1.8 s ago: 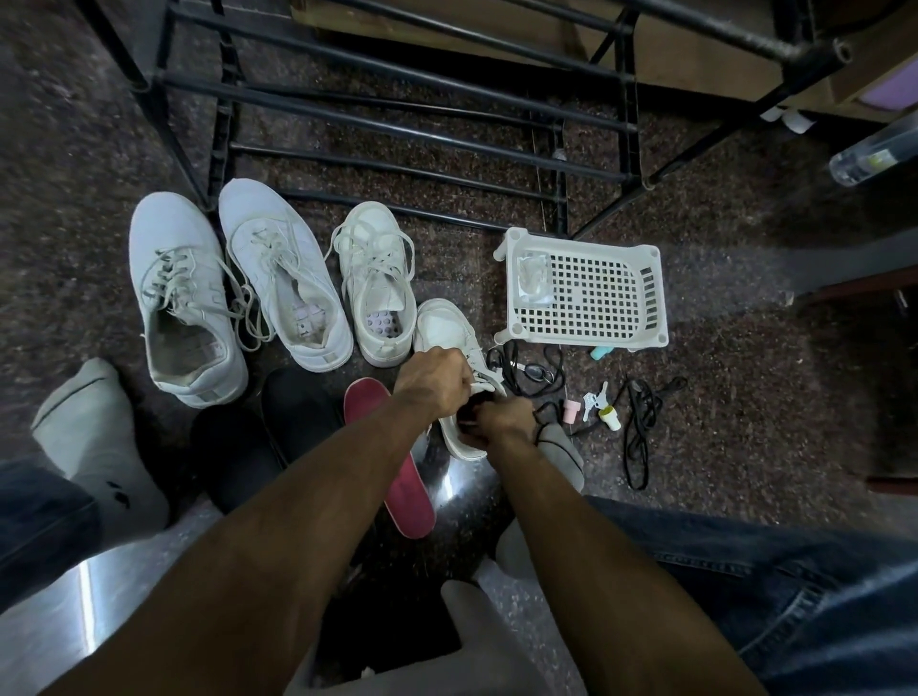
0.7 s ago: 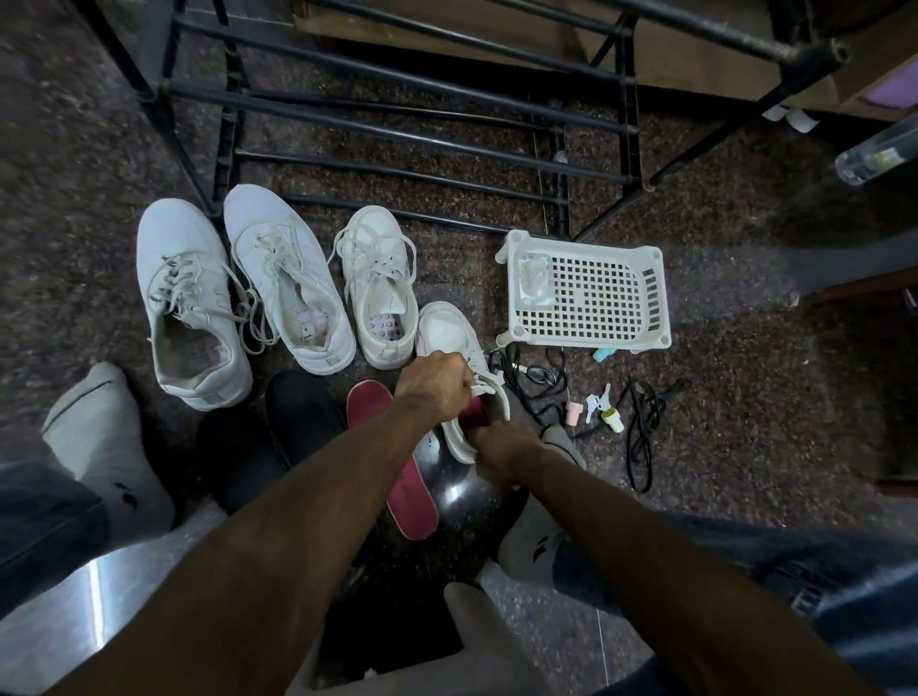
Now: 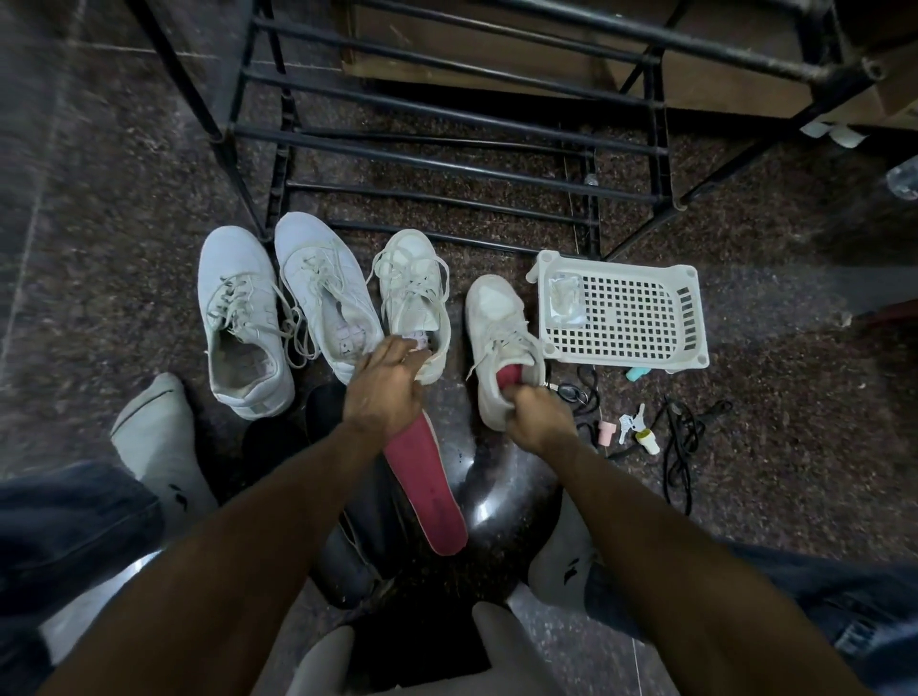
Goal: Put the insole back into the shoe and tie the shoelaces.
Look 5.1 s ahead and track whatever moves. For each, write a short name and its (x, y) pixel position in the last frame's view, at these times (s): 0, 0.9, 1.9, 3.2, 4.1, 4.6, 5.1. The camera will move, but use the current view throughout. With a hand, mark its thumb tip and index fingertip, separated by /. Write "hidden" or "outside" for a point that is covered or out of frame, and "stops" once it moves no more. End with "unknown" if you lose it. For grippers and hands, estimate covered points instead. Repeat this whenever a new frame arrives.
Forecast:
small off-white sneaker: (503, 349) (502, 320) stops
small off-white sneaker: (415, 303) (412, 304) (420, 396) (430, 386) (434, 405) stops
pink insole: (508, 377) (507, 353) stops
pink insole: (423, 476) (431, 474) (464, 441) (464, 453) (498, 469) (480, 496) (474, 497)
left hand: (412, 382)/(427, 348) (398, 386)/(421, 345) (423, 420)/(415, 404) (428, 416)/(442, 375) (436, 410)/(419, 414) (446, 404)/(429, 406) (446, 403)/(432, 407)
right hand: (512, 416)/(507, 403) (451, 479)/(445, 479) (467, 431)/(462, 428) (470, 446)/(467, 445) (502, 461)/(498, 446) (442, 517)/(505, 425) (454, 460)/(483, 456)

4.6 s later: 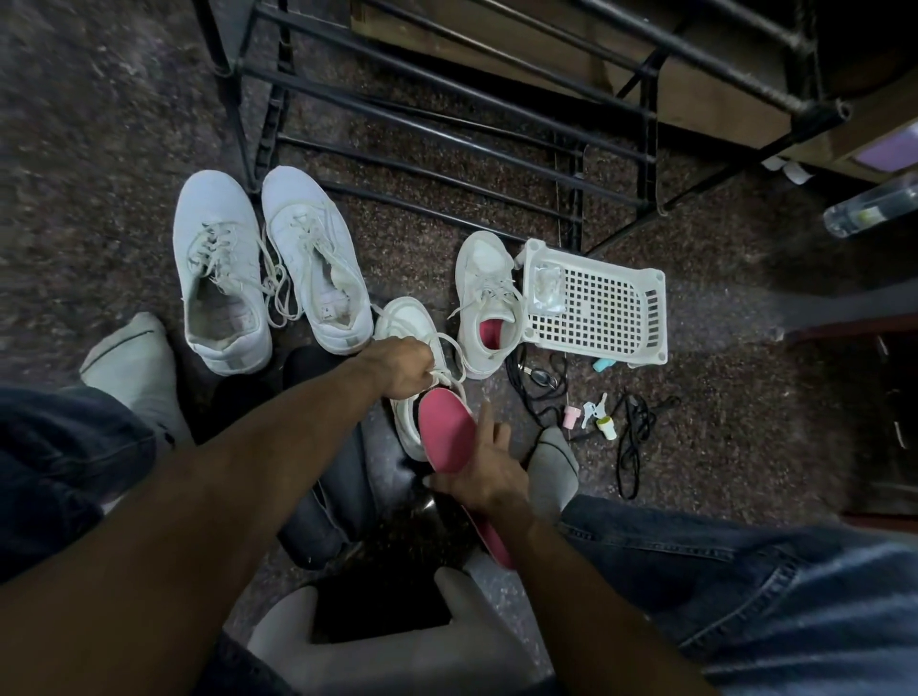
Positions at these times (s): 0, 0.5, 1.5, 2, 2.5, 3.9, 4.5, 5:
small off-white sneaker: (420, 377) (418, 378) (415, 377) (414, 376) (415, 376) (415, 376) (418, 374) (421, 346)
pink insole: (462, 462) (458, 463) (445, 427) (435, 415) (434, 408) (432, 412) (430, 410) (424, 382)
left hand: (429, 376)/(412, 377) (431, 375)/(416, 378) (432, 375)/(419, 378) (432, 376)/(419, 376) (433, 377)/(419, 377) (433, 377)/(420, 374) (431, 379)/(419, 383) (392, 340)/(402, 324)
right hand: (420, 482)/(485, 400) (436, 428)/(461, 428) (428, 436)/(466, 432) (437, 417)/(446, 416) (430, 425)/(428, 420) (457, 454)/(444, 435) (434, 455)/(431, 443) (422, 415)/(421, 402)

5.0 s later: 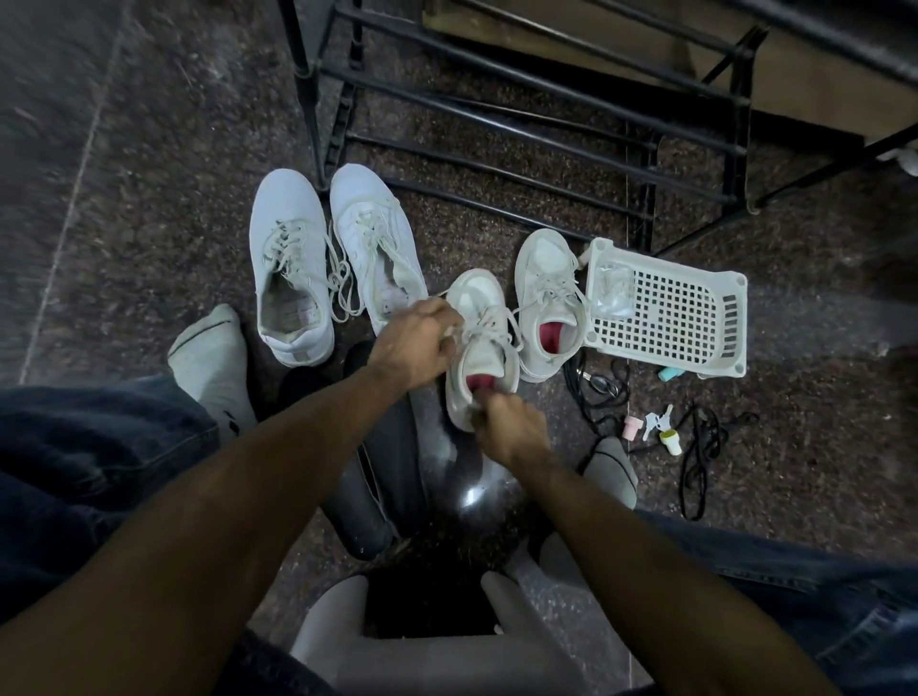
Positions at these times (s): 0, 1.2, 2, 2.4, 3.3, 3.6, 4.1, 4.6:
small off-white sneaker: (480, 347) (487, 282) stops
large white sneaker: (377, 250) (380, 264) (395, 368) (398, 384) (398, 381) (396, 372) (396, 367) (398, 361)
pink insole: (480, 383) (493, 319) stops
black insole: (394, 445) (445, 445) (543, 420) (490, 423) (487, 431) (457, 419) (444, 395) (442, 386)
left hand: (450, 339)/(460, 323) (399, 358)/(414, 323) (422, 447)/(419, 447) (455, 405)/(463, 412) (419, 408)/(437, 405) (404, 401)/(407, 398) (375, 403)/(390, 401) (398, 393)/(388, 386)
right hand: (477, 417)/(476, 403) (492, 458)/(490, 460) (581, 404)/(572, 404) (522, 421)/(505, 417) (475, 424)/(493, 394) (447, 432)/(449, 409) (436, 394)/(432, 388) (435, 397)/(437, 393)

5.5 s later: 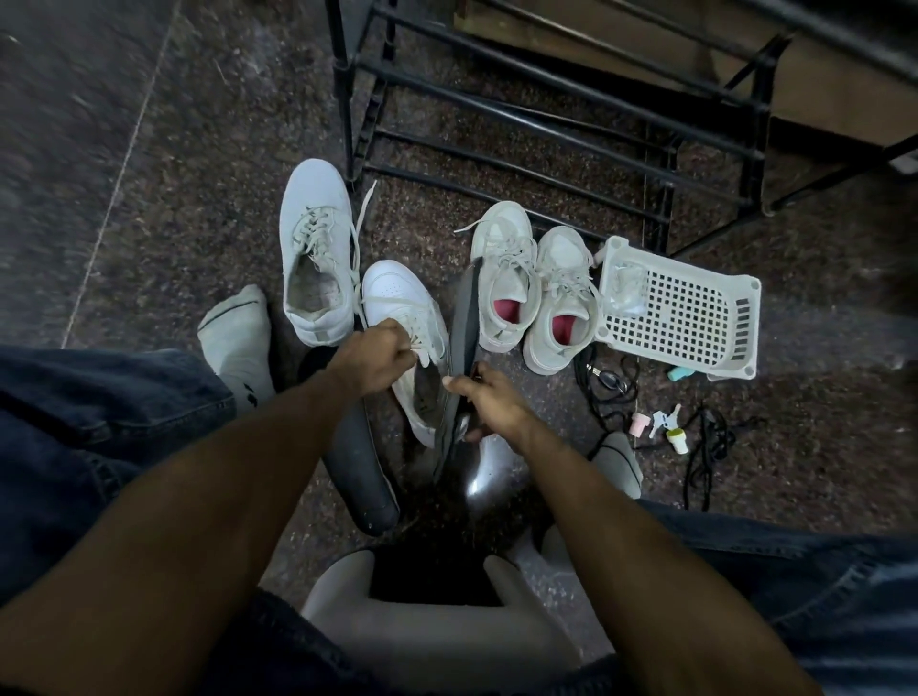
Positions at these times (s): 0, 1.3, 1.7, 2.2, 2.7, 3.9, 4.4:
black insole: (459, 369) (477, 439) (471, 437) (474, 434) (449, 408) stops
left hand: (411, 354)/(396, 360) (438, 366)/(419, 375) (439, 372)/(417, 384) stops
right hand: (446, 380)/(451, 373) (451, 441)/(486, 418) (457, 445)/(478, 414) (488, 445)/(490, 447) (451, 396)/(454, 392) (469, 454)/(460, 433) (457, 450)/(460, 437)

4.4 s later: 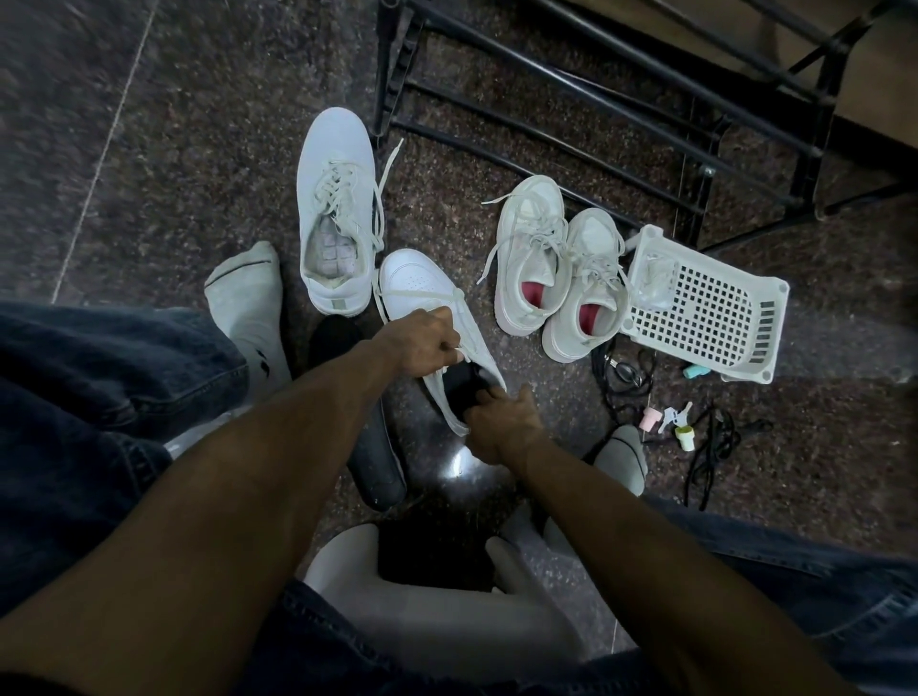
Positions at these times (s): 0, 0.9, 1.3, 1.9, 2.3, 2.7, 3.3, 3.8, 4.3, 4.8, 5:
large white sneaker: (442, 340) (457, 236) (458, 245) stops
large white sneaker: (337, 212) (338, 205) (338, 203) (356, 245) (369, 291) (371, 304) (370, 306) (371, 307) (372, 310) (367, 300) (362, 300)
black insole: (466, 387) (467, 281) (472, 292) stops
black insole: (369, 431) (369, 431) (361, 421) (461, 407) (480, 397) (474, 385) (462, 375) (470, 378) (469, 378) (412, 354) (404, 352)
left hand: (460, 357)/(438, 363) (361, 291)/(354, 266) (364, 294)/(360, 270) (395, 329)/(387, 306) (420, 333)/(398, 354) (438, 359)/(436, 367) (453, 380)/(445, 368) (458, 383)/(450, 369) (424, 335)/(426, 360) (369, 324)/(364, 324) (362, 324)/(361, 325)
right hand: (470, 433)/(472, 419) (446, 338)/(443, 324) (373, 437)/(385, 435) (491, 418)/(498, 419) (509, 400)/(518, 403) (448, 411)/(477, 373) (455, 422)/(499, 363) (459, 417)/(508, 375) (458, 404)/(502, 374) (394, 387)/(416, 358) (377, 373)/(406, 334)

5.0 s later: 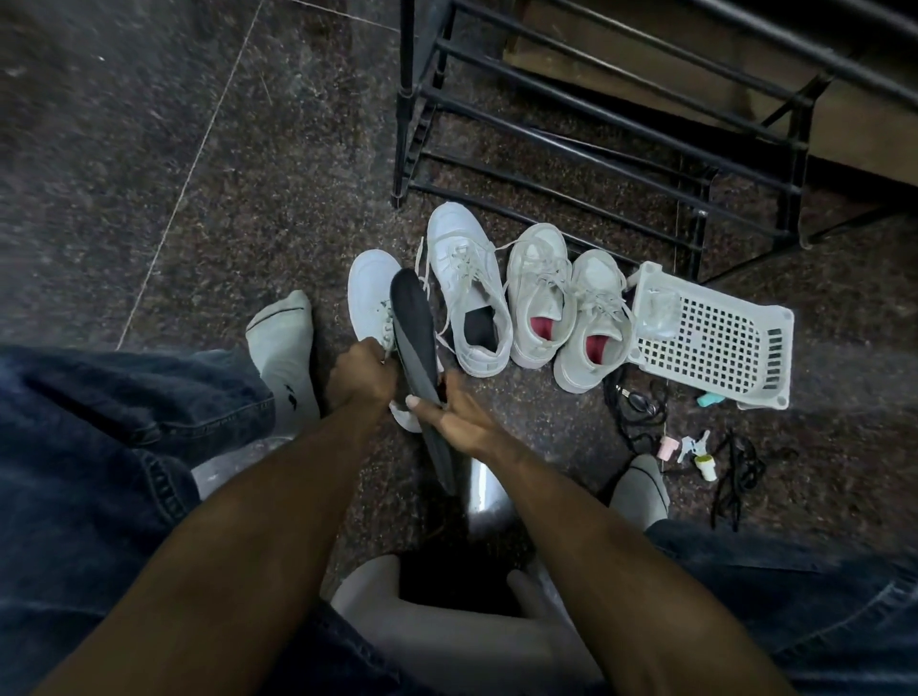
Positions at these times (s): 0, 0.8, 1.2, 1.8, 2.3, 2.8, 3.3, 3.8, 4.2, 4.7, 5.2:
large white sneaker: (384, 337) (407, 359) (408, 358) (397, 372) (409, 375) (410, 376) (411, 375) (407, 374) (409, 374) stops
black insole: (422, 377) (460, 392) (463, 391) (464, 382) (492, 424) (467, 436) (468, 448) (453, 419) stops
left hand: (384, 358)/(383, 359) (404, 393)/(403, 374) (405, 395)/(399, 384) (404, 377)/(399, 371) (420, 370)/(410, 373) (424, 370)/(410, 379) (424, 369)/(413, 374) (424, 371)/(411, 379) (425, 370)/(414, 379) (428, 371)/(415, 379) (432, 373)/(421, 380)
right hand: (397, 398)/(423, 365) (444, 399)/(457, 381) (444, 402)/(457, 392) (441, 385)/(462, 375) (530, 460)/(543, 417) (460, 442)/(479, 419) (489, 472)/(496, 465) (465, 414)/(471, 415) (461, 426)/(467, 419) (448, 415)/(454, 420) (493, 455)/(467, 420)

